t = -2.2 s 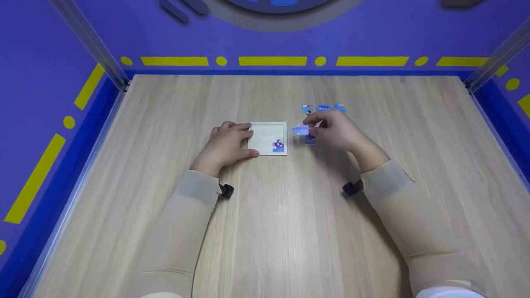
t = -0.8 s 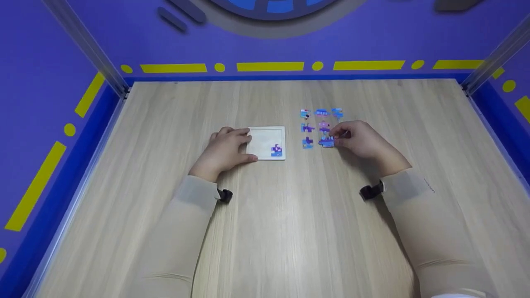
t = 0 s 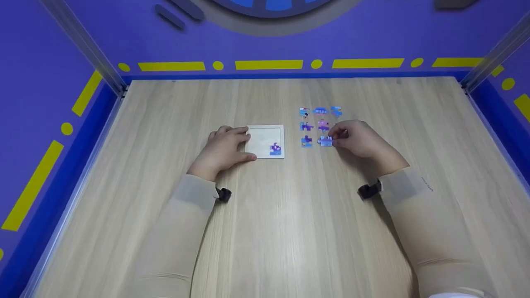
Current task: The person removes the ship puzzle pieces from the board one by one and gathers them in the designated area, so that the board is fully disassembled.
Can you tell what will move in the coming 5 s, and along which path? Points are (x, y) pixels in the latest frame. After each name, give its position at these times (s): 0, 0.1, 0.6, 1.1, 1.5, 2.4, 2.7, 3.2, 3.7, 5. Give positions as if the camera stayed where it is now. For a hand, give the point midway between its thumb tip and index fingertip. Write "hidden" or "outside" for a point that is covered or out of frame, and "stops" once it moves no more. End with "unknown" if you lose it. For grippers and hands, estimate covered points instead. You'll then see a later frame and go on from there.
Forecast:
right hand: (334, 144) (334, 144) (334, 144) (328, 140) (313, 134) (288, 132) (284, 139) (277, 149) (277, 152) (277, 153)

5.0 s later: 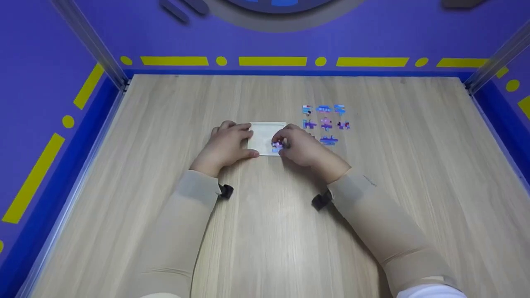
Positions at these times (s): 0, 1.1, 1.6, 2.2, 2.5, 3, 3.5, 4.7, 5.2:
purple and blue corner puzzle piece: (277, 147) (278, 146) (278, 146) (281, 136) (297, 128) (326, 127) (345, 129) (347, 139) (347, 139)
right hand: (280, 150) (279, 151) (279, 148) (282, 138) (298, 130) (326, 129) (345, 133) (350, 143) (350, 142)

